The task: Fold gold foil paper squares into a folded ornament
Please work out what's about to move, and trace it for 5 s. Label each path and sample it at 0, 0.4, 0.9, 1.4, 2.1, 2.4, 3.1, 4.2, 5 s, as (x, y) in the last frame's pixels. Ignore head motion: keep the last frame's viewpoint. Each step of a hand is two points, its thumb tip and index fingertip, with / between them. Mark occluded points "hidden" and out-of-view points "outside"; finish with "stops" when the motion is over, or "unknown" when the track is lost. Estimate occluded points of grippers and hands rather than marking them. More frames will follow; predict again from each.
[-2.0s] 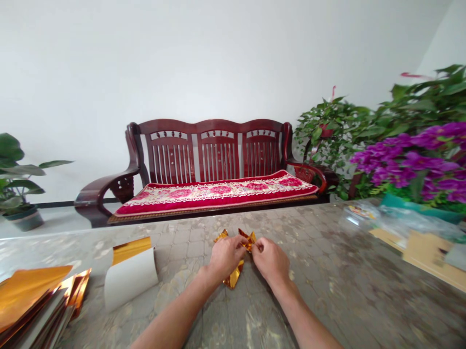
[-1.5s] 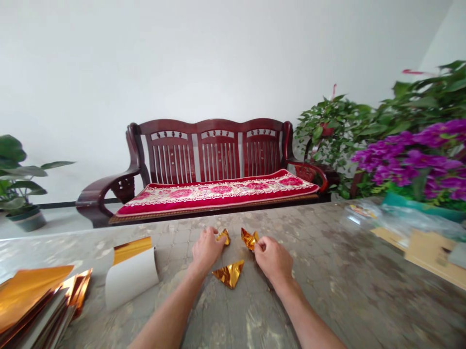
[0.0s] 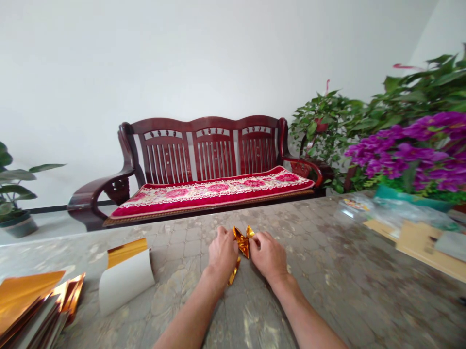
left hand: (232, 240)/(234, 241) (233, 240)/(234, 241) (233, 238)/(234, 241) (234, 238)/(235, 241) (238, 242)/(239, 242) (232, 240)/(235, 242) (229, 246)/(234, 246) (240, 246)/(240, 242) (244, 246)/(243, 240)
right hand: (254, 239)/(253, 244) (257, 242)/(253, 243) (256, 244)/(253, 244) (256, 243)/(253, 244) (258, 241)/(253, 240) (259, 243)/(254, 244) (253, 256)/(251, 248) (257, 246)/(250, 242) (258, 247)/(251, 239)

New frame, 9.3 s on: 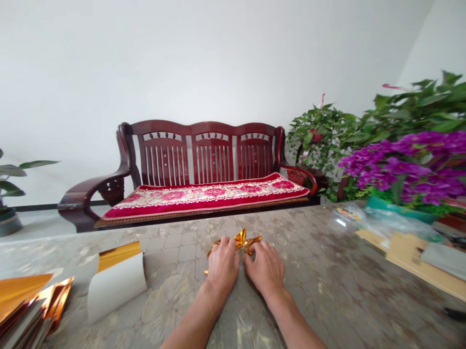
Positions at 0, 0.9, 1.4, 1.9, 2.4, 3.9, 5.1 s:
folded gold foil piece: (238, 239) (234, 238) (236, 241) (239, 240) (237, 238) (237, 241) (213, 243)
left hand: (232, 251)/(235, 250) (227, 247)/(230, 249) (229, 248)/(232, 249) (234, 249)/(236, 252) (235, 247)/(238, 250) (237, 248)/(237, 239) (236, 250)/(238, 242)
right hand: (250, 253)/(250, 253) (247, 251)/(241, 244) (252, 250)/(251, 255) (257, 247)/(251, 245) (247, 250)/(239, 245) (254, 246)/(245, 239) (256, 247)/(245, 238)

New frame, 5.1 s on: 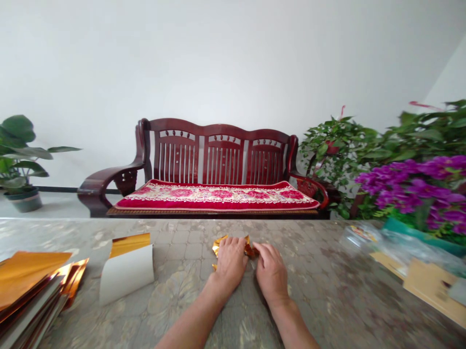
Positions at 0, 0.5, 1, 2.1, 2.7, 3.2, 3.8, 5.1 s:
folded gold foil piece: (251, 250) (252, 251) (255, 251) (264, 255) (262, 250) (257, 246) (255, 252) (260, 249)
left hand: (243, 255)/(246, 248) (241, 249)/(246, 246) (240, 249)/(244, 247) (244, 260)/(248, 246) (246, 259)/(251, 246) (246, 260)/(251, 250) (247, 261)/(252, 249) (250, 255)/(249, 256)
right hand: (264, 254)/(253, 244) (262, 262)/(248, 247) (261, 259)/(247, 246) (279, 256)/(270, 257) (271, 246)/(264, 248) (267, 244)/(260, 245) (266, 243)/(264, 238) (266, 244)/(261, 242)

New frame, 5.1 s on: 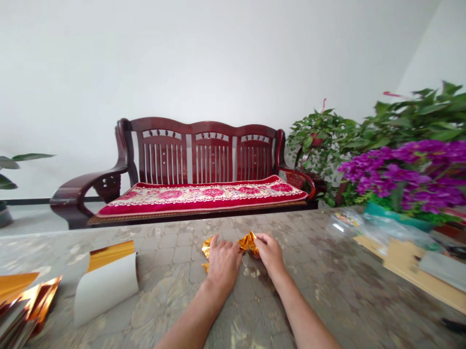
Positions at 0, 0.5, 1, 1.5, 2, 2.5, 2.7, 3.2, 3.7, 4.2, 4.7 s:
folded gold foil piece: (250, 244) (248, 244) (241, 247) stops
folded gold foil piece: (208, 246) (208, 246) (208, 246) (211, 248) (211, 243) (214, 241) (214, 242) (225, 243) (229, 246) stops
left hand: (240, 252)/(239, 254) (240, 254)/(240, 254) (244, 251)/(244, 252) (209, 240)/(213, 238) (212, 248)/(207, 241) (209, 243)/(207, 245) (208, 243)/(208, 245) (223, 241)/(221, 247) (229, 236)/(222, 245) (227, 239)/(223, 245) unknown

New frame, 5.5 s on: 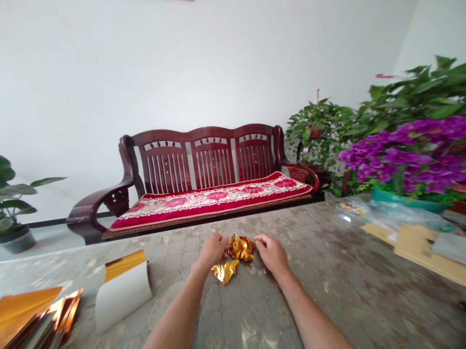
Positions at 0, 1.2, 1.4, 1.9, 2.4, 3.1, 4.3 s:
folded gold foil piece: (245, 248) (238, 250) (237, 249) (237, 245) (236, 244) (235, 242) (240, 244)
folded gold foil piece: (233, 244) (231, 245) (230, 245) (229, 241) (227, 240) (225, 240) hidden
folded gold foil piece: (224, 271) (228, 280) (222, 272) (222, 250) (221, 249) (215, 248) (231, 245)
left hand: (227, 239)/(227, 246) (222, 278)/(225, 283) (215, 271)/(220, 279) (215, 257)/(227, 255) (215, 253)/(224, 251) (210, 249)/(216, 250) (226, 246)/(232, 248)
right hand: (258, 241)/(253, 239) (244, 246)/(238, 247) (237, 253)/(231, 254) (233, 259)/(227, 255) (233, 257)/(225, 254) (230, 256)/(223, 250) (241, 252)/(235, 255)

